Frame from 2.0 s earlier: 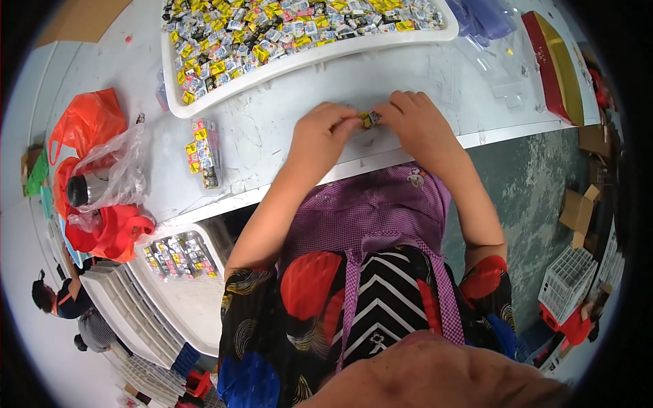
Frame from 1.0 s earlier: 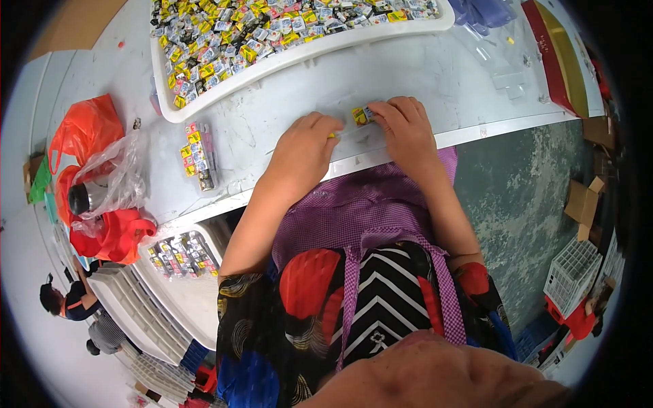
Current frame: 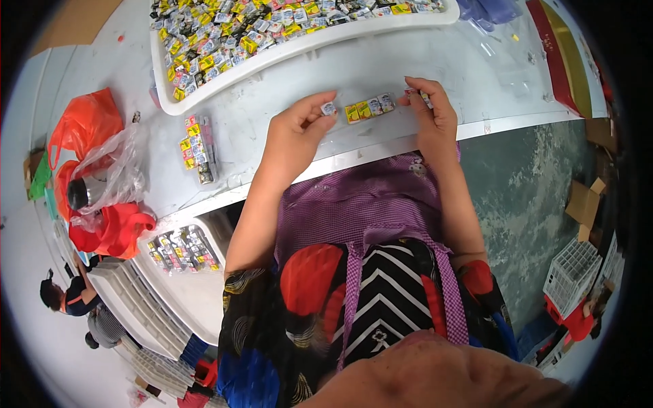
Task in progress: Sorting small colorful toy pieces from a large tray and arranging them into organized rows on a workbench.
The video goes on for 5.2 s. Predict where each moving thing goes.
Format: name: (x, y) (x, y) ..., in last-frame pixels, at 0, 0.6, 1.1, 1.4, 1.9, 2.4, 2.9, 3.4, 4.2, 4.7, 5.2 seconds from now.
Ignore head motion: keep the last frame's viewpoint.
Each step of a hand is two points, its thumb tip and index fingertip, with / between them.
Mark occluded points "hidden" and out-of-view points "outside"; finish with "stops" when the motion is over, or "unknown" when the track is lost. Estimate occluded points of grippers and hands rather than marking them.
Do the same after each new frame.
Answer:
clear blister tray with colorful pieces: (361, 110) (355, 115) (329, 115) (332, 120) (356, 114) (346, 119) (346, 120) (348, 122) (357, 122) stops
small white piece: (329, 108) (325, 111) (315, 117) (317, 120) hidden hidden hidden (333, 124) stops
small pink piece: (410, 93) (412, 93) (324, 115) (331, 117) (342, 122) (337, 125) (333, 128) (340, 122) stops
left hand: (331, 124)/(335, 101) (327, 122)/(330, 102) (317, 127)/(317, 106) (320, 124)/(322, 114) (332, 130)/(335, 119) (338, 135)/(339, 119) (335, 145)/(335, 122) (334, 145)/(336, 124) (296, 8)/outside (306, 3)/(299, 0) outside
right hand: (411, 98)/(405, 81) (412, 95)/(410, 81) (337, 117)/(332, 108) (344, 116)/(337, 109) (374, 103)/(368, 90) (355, 122)/(346, 106) (361, 123)/(351, 106) (363, 124)/(355, 113) (366, 2)/outside outside (360, 12)/(350, 3)

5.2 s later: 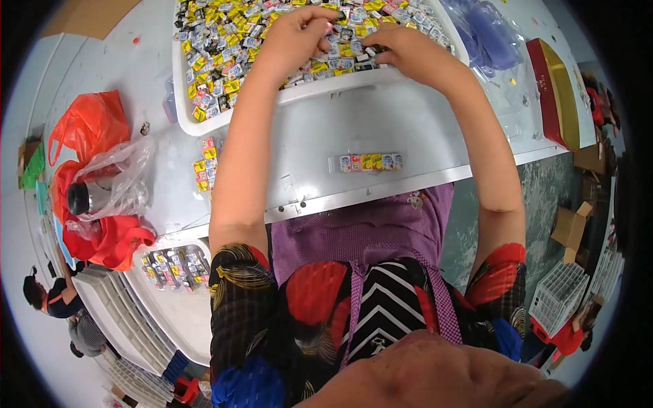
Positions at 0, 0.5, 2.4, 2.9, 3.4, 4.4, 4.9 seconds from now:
clear blister tray with colorful pieces: (367, 162) (367, 162) (367, 162) (367, 162) (369, 161) (383, 158) (363, 154)
small black piece: hidden hidden (344, 142) (367, 135) (374, 145) (387, 146) hidden
left hand: (323, 27)/(329, 26) (367, 71)/(358, 66) (344, 148)/(345, 141) (354, 140)/(358, 132) (333, 134)/(337, 116) (365, 143)/(368, 137) (357, 134)/(355, 131)
right hand: (378, 54)/(370, 44) (394, 49)/(397, 47) (396, 130)/(390, 111) (378, 136)/(371, 121) (383, 138)/(374, 125) (398, 154)/(397, 136) (366, 183)/(370, 139)

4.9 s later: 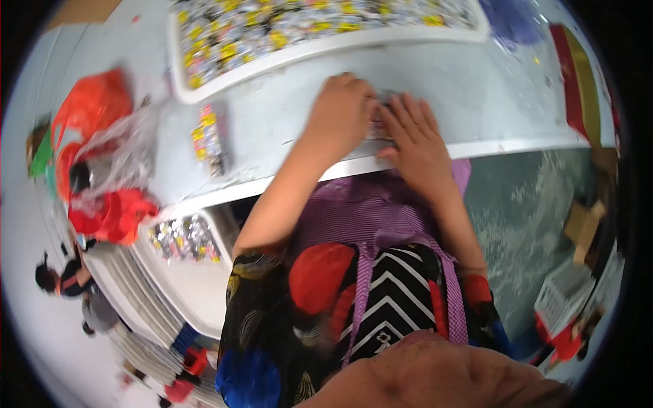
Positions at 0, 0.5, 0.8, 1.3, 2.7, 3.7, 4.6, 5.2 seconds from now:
clear blister tray with colorful pieces: (375, 122) (304, 116) (214, 138) (219, 133) (168, 211) (154, 246) (158, 233) (145, 251)
stack of filled blister packs: (209, 142) (209, 142) (209, 142) (220, 143) (176, 207) (156, 244) (159, 234) (147, 251)
left hand: (369, 101)/(368, 98) (266, 115)/(265, 116) (188, 155)/(188, 158) (201, 148)/(194, 147) (157, 221)/(164, 203) (148, 249)/(149, 246) (151, 228)/(145, 224) (166, 247)/(154, 247)
right hand: (378, 154)/(383, 107) (428, 139)/(436, 93) (396, 143)/(392, 101) (233, 169)/(239, 121) (266, 157)/(253, 128) (280, 110)/(271, 82) (281, 108)/(268, 83) (276, 112)/(266, 85)

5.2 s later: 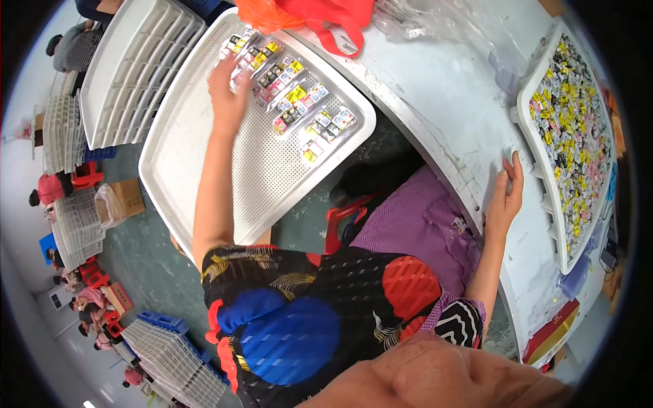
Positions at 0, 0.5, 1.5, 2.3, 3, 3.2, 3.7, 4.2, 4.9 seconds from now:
stack of empty bluish blister trays: (507, 75) (507, 75) (472, 51) (508, 208) (512, 236) (510, 226) (507, 221) (503, 216) (513, 213)
single clear blister tray: hidden hidden hidden hidden hidden (517, 252) (530, 271) stops
single clear blister tray: hidden hidden hidden hidden hidden hidden hidden (533, 257) (536, 272)
left hand: (254, 76)/(241, 57) (320, 124)/(305, 94) (449, 43)/(444, 30) (494, 187)/(501, 171) (502, 238)/(503, 224) (504, 227)/(506, 220) (504, 226)/(503, 222) (507, 210)/(503, 206) (512, 218)/(509, 206)
right hand: (503, 173)/(514, 155) (502, 172)/(512, 155) (485, 169)/(502, 154) (506, 202)/(515, 193) (515, 242)/(515, 242) (523, 252)/(526, 245) (520, 250)/(531, 249) (531, 250)/(534, 247) (516, 237)/(524, 231)

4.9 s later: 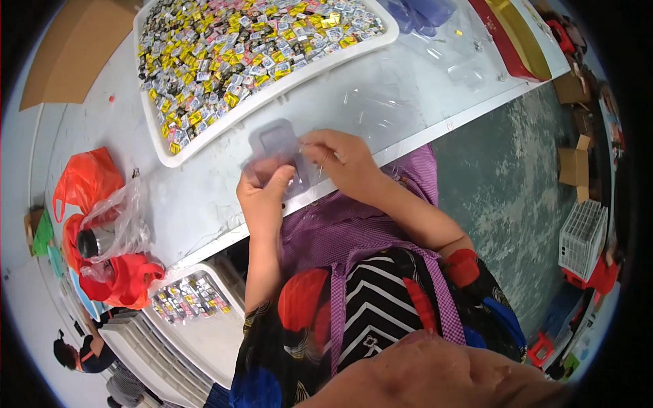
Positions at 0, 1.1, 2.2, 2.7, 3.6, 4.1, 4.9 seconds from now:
stack of empty bluish blister trays: (278, 160) (164, 204) stops
single clear blister tray: (373, 108) (330, 125) hidden hidden hidden hidden hidden
single clear blister tray: (373, 104) (340, 104) (360, 98) stops
left hand: (282, 162)/(273, 161) (326, 159)/(314, 145) (302, 153)/(297, 149) (302, 156)/(296, 151) (299, 163)/(297, 154) (301, 155)/(298, 148) (295, 164)/(298, 159)
right hand: (303, 157)/(302, 139) (348, 70)/(338, 73) (186, 17)/(190, 6) (203, 17)/(213, 8) outside (233, 2)/(253, 0) (249, 51)/(253, 41)

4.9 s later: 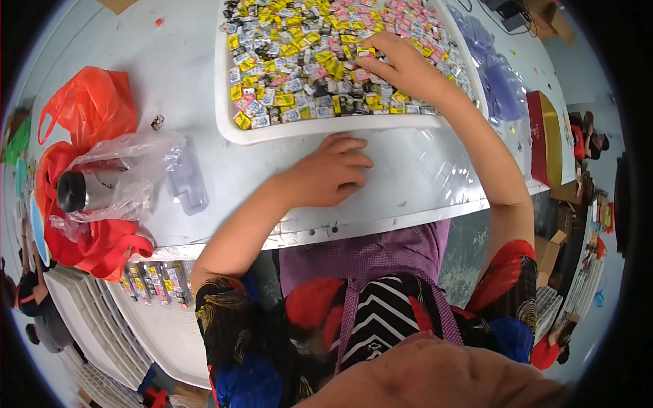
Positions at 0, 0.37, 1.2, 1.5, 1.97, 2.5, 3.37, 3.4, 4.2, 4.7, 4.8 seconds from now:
single clear blister tray: hidden hidden (366, 193) (352, 195) (371, 193) (366, 193) (349, 198) (348, 197) (357, 197) stops
small yellow piece: (365, 51) (439, 62) (399, 190) (385, 192) (379, 192) (383, 198) stops
small pink piece: hidden hidden hidden (377, 94) (365, 190) (372, 194) hidden hidden (372, 198) stops
small pink piece: hidden hidden hidden hidden hidden (416, 181) hidden hidden (362, 196) stops
small black piece: hidden hidden hidden hidden hidden hidden (343, 101) (343, 101) (329, 104) (351, 196) (350, 197)
small black piece: hidden hidden hidden hidden hidden hidden hidden hidden (358, 97) (382, 114) (380, 137)
left hand: (348, 189)/(355, 186) (350, 181)/(368, 183) (367, 74)/(362, 73) (364, 95)/(365, 92) (359, 192)/(365, 176) (357, 201)/(369, 182) (331, 121)/(338, 100) (334, 112)/(341, 92) (319, 108)/(320, 96) (346, 192)/(350, 187) (347, 193)/(352, 187)
right hand: (362, 61)/(366, 52) (435, 66)/(426, 57) (397, 180)/(388, 170) (384, 185)/(378, 177) (383, 185)/(379, 177) (400, 182)/(401, 159) (357, 191)/(355, 183) (357, 191)/(354, 182) (360, 100)/(360, 95) (386, 114)/(382, 106) (386, 135)/(381, 126)

